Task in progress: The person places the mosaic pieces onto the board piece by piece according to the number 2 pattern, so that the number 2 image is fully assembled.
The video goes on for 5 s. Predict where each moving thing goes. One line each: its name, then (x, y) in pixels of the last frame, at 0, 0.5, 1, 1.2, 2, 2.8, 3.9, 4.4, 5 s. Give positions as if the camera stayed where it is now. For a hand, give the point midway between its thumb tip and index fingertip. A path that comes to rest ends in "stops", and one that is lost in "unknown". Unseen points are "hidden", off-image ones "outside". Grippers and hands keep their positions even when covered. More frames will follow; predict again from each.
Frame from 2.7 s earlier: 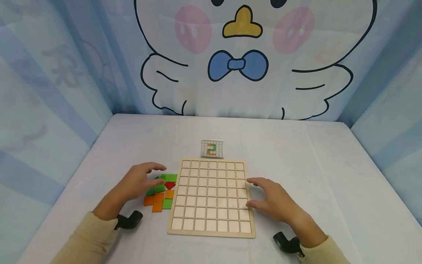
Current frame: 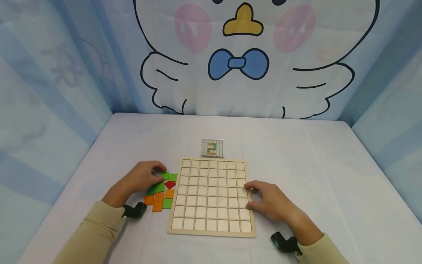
light green square tile: (165, 176) (164, 174) (170, 170) (171, 169) (185, 169) (198, 171) (204, 171) stops
left hand: (168, 174) (168, 173) (172, 170) (174, 169) (187, 169) (202, 170) (207, 169) stops

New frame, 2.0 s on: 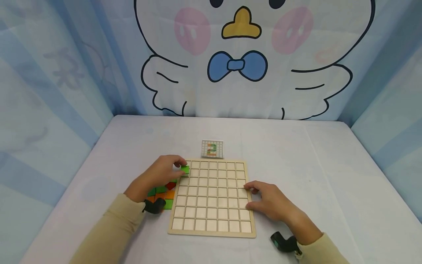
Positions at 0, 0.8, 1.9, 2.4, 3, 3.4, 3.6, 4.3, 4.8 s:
light green square tile: (185, 169) (198, 172) (204, 172) stops
left hand: (188, 169) (203, 171) (207, 169) (207, 170) (207, 170) (202, 168) (198, 168) (179, 173) (176, 174)

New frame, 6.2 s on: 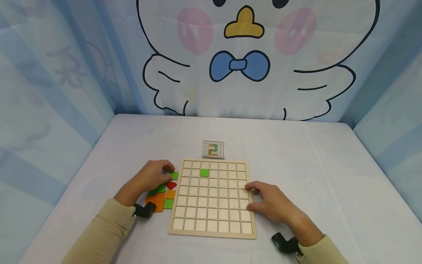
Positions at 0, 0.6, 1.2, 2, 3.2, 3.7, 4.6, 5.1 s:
light green square tile: (174, 175) (174, 174) (176, 171) (189, 170) (210, 173) (212, 173) stops
left hand: (175, 174) (176, 173) (178, 171) (191, 169) (212, 171) (214, 171) stops

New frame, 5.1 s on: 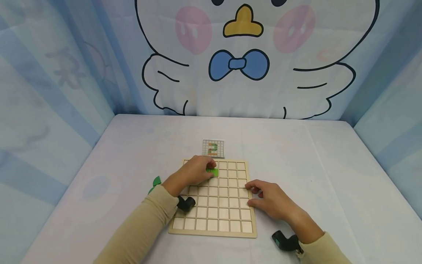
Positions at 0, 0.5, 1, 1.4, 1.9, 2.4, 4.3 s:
left hand: (216, 170) (216, 171) (211, 171) (198, 171) (177, 172) (164, 177) (164, 174)

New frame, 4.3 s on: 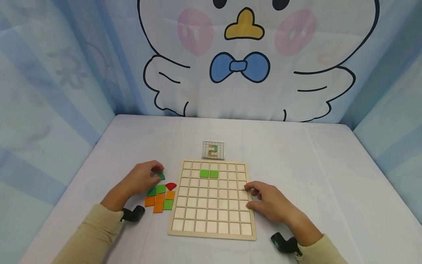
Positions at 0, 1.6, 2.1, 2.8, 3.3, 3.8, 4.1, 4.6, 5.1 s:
dark green quarter-circle tile: (161, 175) (182, 170) (196, 171) (210, 171) (217, 172) (222, 173) stops
left hand: (164, 174) (184, 168) (198, 168) (212, 169) (220, 169) (224, 170) stops

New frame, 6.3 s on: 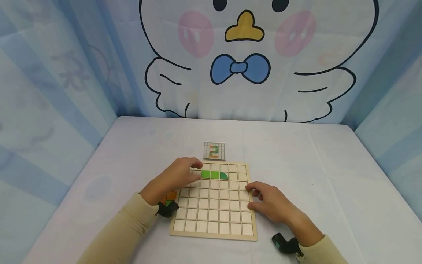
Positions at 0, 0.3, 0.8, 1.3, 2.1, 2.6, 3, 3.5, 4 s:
light green square tile: (162, 189) (162, 189) (162, 189) (163, 189) (163, 187) (162, 182) (170, 181) (184, 182) (198, 182)
left hand: (204, 172) (187, 172) (170, 184) (166, 187) (165, 186) (165, 183) (173, 181) (186, 180) (200, 180)

